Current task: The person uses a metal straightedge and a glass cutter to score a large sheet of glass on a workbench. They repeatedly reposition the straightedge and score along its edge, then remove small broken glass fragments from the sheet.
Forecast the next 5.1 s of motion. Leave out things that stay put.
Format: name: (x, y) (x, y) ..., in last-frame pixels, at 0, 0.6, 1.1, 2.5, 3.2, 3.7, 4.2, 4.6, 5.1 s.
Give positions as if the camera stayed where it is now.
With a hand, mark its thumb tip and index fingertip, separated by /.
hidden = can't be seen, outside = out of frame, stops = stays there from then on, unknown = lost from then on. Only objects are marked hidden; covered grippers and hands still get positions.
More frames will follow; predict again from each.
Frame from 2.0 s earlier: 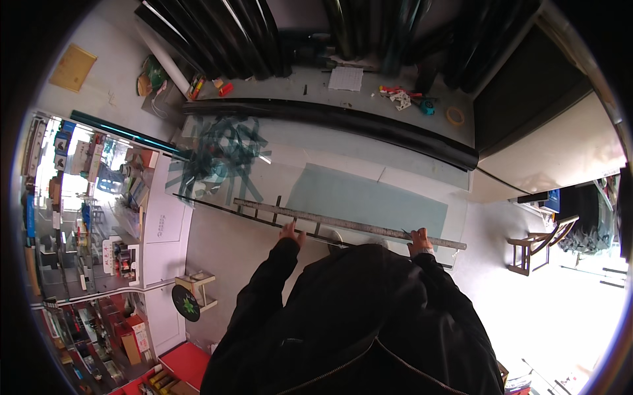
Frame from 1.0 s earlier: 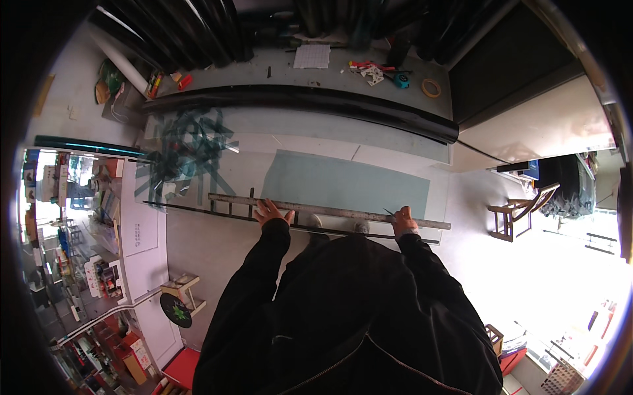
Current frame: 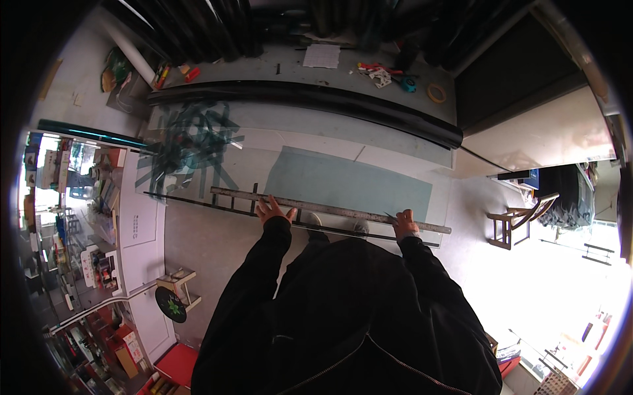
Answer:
long metal straightedge: (332, 210) (332, 211) (331, 210) (273, 201) (290, 205) (307, 208) (325, 212) (330, 213) (333, 213)
right hand: (395, 224)/(398, 219) (393, 225)/(398, 219) (396, 225)/(398, 221) (286, 203)/(288, 201) (297, 205)/(295, 202) (316, 208)/(314, 206) (339, 213)/(335, 210) (355, 218)/(350, 213) (362, 219)/(358, 215)

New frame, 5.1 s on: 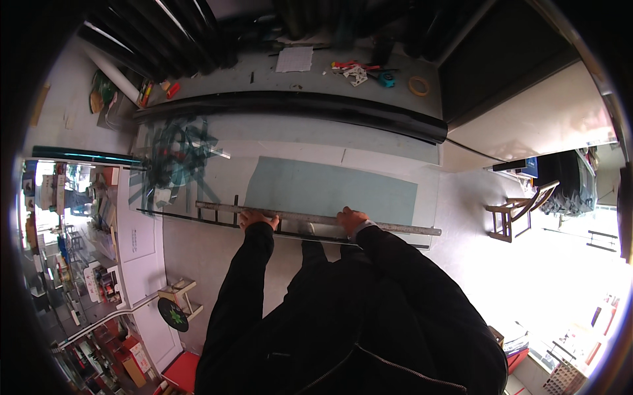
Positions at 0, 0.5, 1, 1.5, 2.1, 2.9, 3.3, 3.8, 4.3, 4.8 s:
long metal straightedge: (318, 219) (317, 219) (319, 220) (322, 220) (338, 223) stops
left hand: (276, 218)/(247, 208) (293, 216)/(276, 198) (325, 222)/(306, 197) (325, 222)/(305, 197) stops
right hand: (346, 224)/(341, 219) (344, 223)/(341, 218) (343, 224)/(340, 219) (345, 224)/(342, 219) (367, 231)/(362, 223) (396, 233)/(389, 225) (408, 235)/(402, 227) (420, 235)/(415, 228) (423, 233)/(419, 229) (426, 234)/(421, 229)

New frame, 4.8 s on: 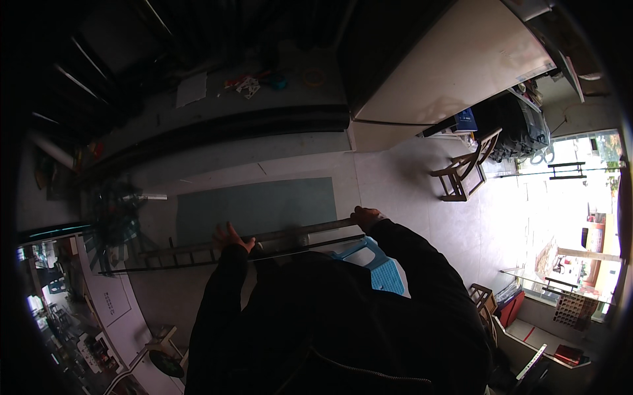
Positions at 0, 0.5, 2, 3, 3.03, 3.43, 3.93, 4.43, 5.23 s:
long metal straightedge: (263, 237) (260, 237) (247, 250) (250, 251) stops
slim metal cutter: hidden hidden (332, 227) (331, 230) (331, 230) (331, 233) (326, 228) (322, 228) (362, 208)
large blue-green tinted sheet: (257, 210) (257, 210) (257, 210) (257, 210) (257, 210) (252, 204) (251, 205) (249, 207) (237, 200)
left hand: (252, 240)/(227, 222) (253, 241)/(228, 224) (219, 260)/(209, 250) (228, 256)/(220, 250) stops
right hand: (361, 222)/(354, 219) (357, 222)/(356, 221) (338, 239)/(338, 230) (342, 236)/(338, 230) (342, 236)/(339, 230) (342, 236)/(341, 232) (339, 238)/(333, 227) (335, 234)/(332, 228) (362, 218)/(364, 216)

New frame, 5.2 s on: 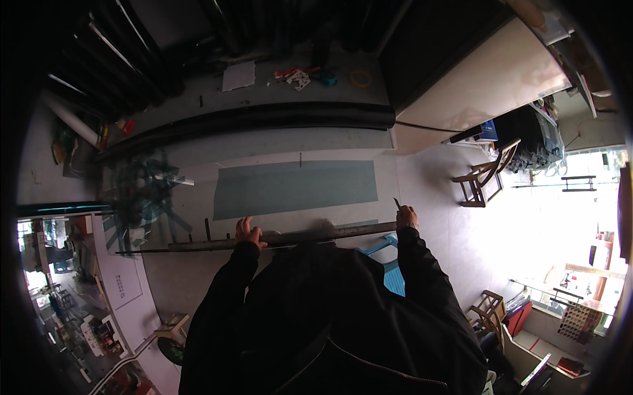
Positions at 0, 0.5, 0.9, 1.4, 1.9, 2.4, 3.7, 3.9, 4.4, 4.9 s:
long metal straightedge: (290, 238) (290, 237) (289, 235) (293, 229) (293, 230) (289, 232) (259, 241) stops
slim metal cutter: (398, 203) (370, 214) (370, 204) (401, 179) (418, 164) (439, 160) (380, 181) (363, 183) (352, 178) (350, 190)
narrow tinted strip: (351, 224) (348, 224) (335, 220) (331, 209) (327, 203) (324, 204) (331, 222) (334, 216) (297, 201) (122, 162)
left hand: (263, 242)/(256, 237) (263, 242)/(256, 237) (265, 242)/(258, 235) (264, 240)/(258, 229) (259, 237)/(254, 231) (248, 238)/(242, 231) (330, 233)/(331, 209) (333, 235)/(332, 205) (271, 215)/(269, 214) (127, 184)/(120, 180)
right hand: (396, 213)/(398, 211) (374, 222)/(377, 219) (376, 210)/(378, 207) (400, 189)/(402, 186) (407, 170)/(408, 167) (421, 165)/(422, 161) (359, 195)/(357, 190) (347, 197)/(344, 192) (338, 194)/(336, 191) (339, 205)/(336, 203)

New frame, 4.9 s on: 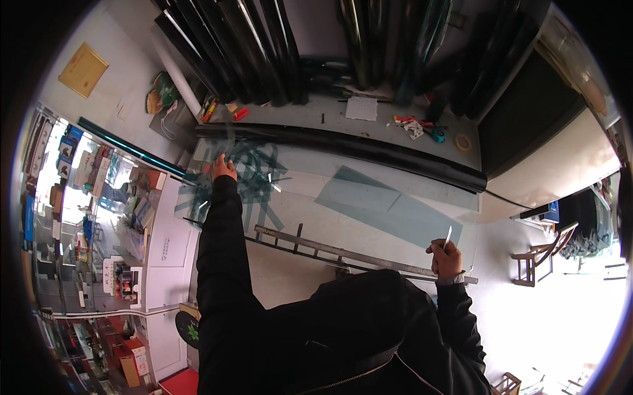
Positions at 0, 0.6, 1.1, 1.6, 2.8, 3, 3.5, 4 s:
long metal straightedge: (360, 257) (360, 257) (360, 257) (360, 257) (376, 262) (375, 261) (381, 256) (381, 254)
slim metal cutter: (448, 236) (434, 243) (409, 258) (406, 265) (405, 267) (406, 266) (412, 258) (412, 257)
large blue-green tinted sheet: (388, 208) (388, 208) (389, 210) (390, 220) (388, 238) stops
left hand: (231, 161)/(225, 155) (264, 194)/(256, 179) (358, 235)/(360, 217) (361, 254)/(362, 233) (347, 259)/(348, 252) (347, 254)/(345, 252) (353, 250)/(353, 248) (354, 250)/(354, 248)
right hand: (435, 246)/(434, 244) (427, 250)/(428, 252) (411, 267)/(414, 259) (411, 274)/(414, 267) (413, 274)/(412, 268) (411, 275)/(413, 267) (415, 272)/(419, 262) (414, 271)/(419, 262)

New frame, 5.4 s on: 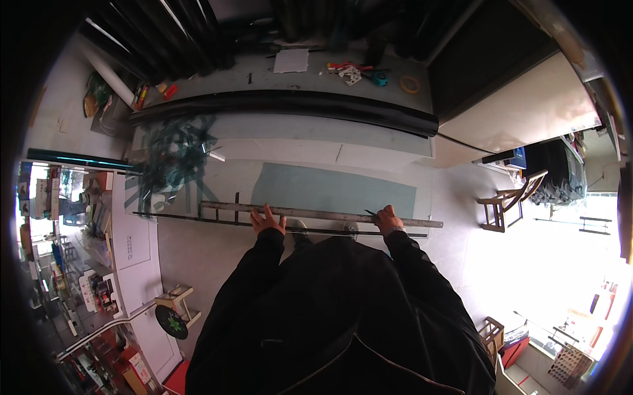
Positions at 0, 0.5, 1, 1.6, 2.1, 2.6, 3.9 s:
long metal straightedge: (322, 214) (322, 215) (322, 214) (320, 215) (323, 214) (320, 215) (301, 216)
slim metal cutter: (371, 212) (369, 213) (369, 213) (371, 213) (375, 214) (347, 209) hidden
right hand: (375, 223)/(378, 216) (375, 223)/(378, 215) (375, 224)/(379, 216) (375, 223)/(378, 215) (380, 224)/(382, 217) (353, 217)/(352, 211) (272, 211)/(273, 209)

